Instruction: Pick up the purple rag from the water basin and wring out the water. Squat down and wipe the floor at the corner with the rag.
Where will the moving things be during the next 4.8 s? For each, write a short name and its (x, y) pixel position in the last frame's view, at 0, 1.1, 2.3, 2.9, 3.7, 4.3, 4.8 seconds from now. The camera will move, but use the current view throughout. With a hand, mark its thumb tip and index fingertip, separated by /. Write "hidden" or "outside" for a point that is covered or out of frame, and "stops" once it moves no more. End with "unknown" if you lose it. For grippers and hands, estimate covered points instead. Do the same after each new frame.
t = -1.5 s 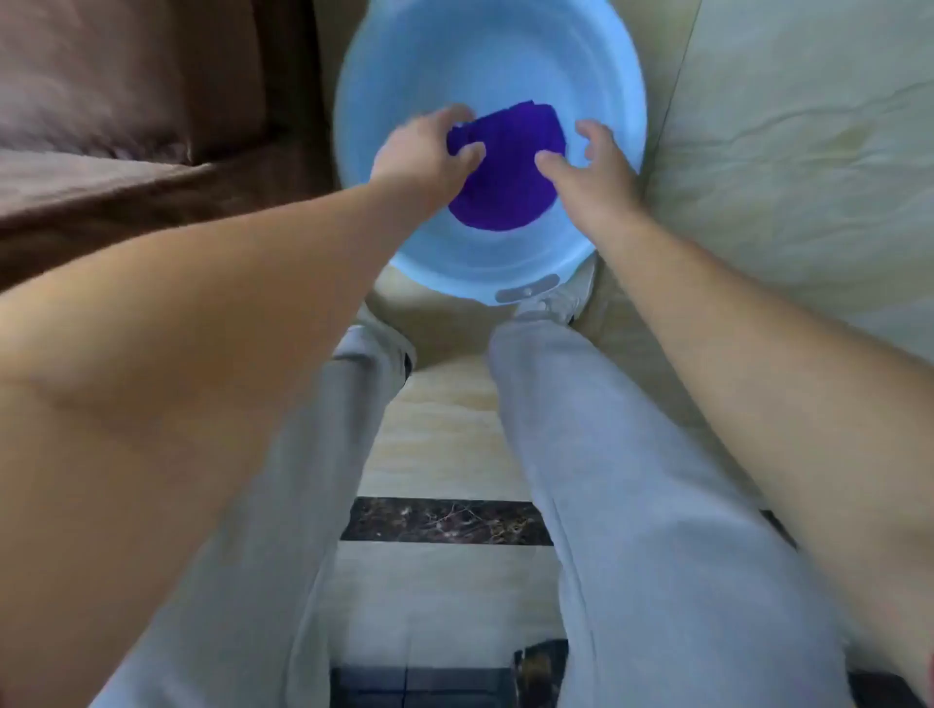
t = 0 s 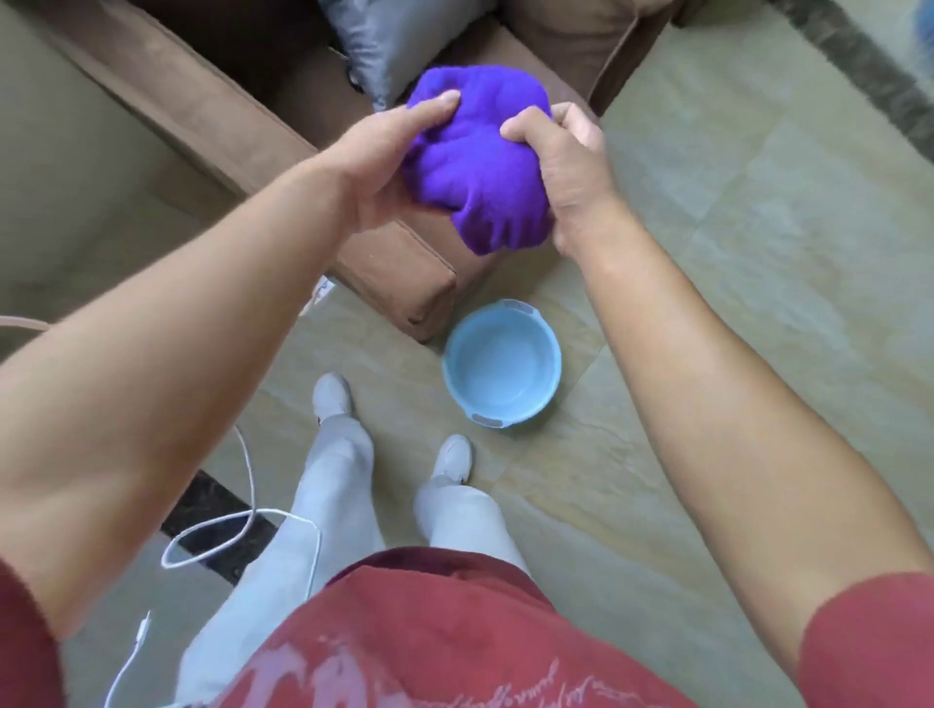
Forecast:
purple rag: (479, 155) outside (165, 182) (73, 291) (34, 323) (6, 397) outside
left hand: (458, 107)/(471, 127) outside (109, 306)/(67, 300) (114, 325)/(83, 327) (97, 378)/(61, 383) (111, 413)/(58, 419) (85, 410)/(58, 418)
right hand: (500, 136)/(528, 134) outside (173, 196)/(169, 178) (83, 299)/(71, 292) (38, 334)/(29, 326) (19, 402)/(3, 406) outside

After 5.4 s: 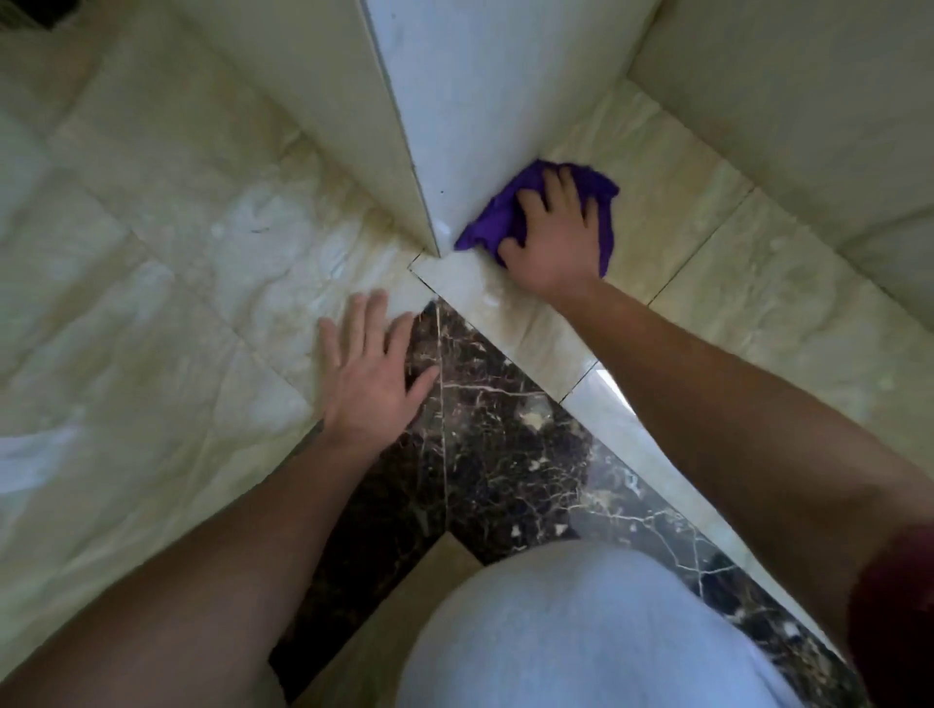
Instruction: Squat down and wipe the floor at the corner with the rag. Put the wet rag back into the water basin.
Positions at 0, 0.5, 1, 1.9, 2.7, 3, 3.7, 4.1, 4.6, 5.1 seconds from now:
purple rag: (543, 216) (416, 300) (351, 230) (130, 14) outside outside (355, 260) hidden hidden hidden
left hand: (434, 363)/(402, 310) (301, 352)/(294, 302) (172, 287)/(132, 247) (16, 191)/outside (6, 186)/outside (6, 187)/outside (163, 284)/(142, 259) unknown
right hand: (507, 246)/(528, 200) (398, 313)/(434, 277) (320, 275)/(327, 218) (82, 37)/outside outside (3, 85)/(5, 60) (346, 240)/(323, 250) unknown

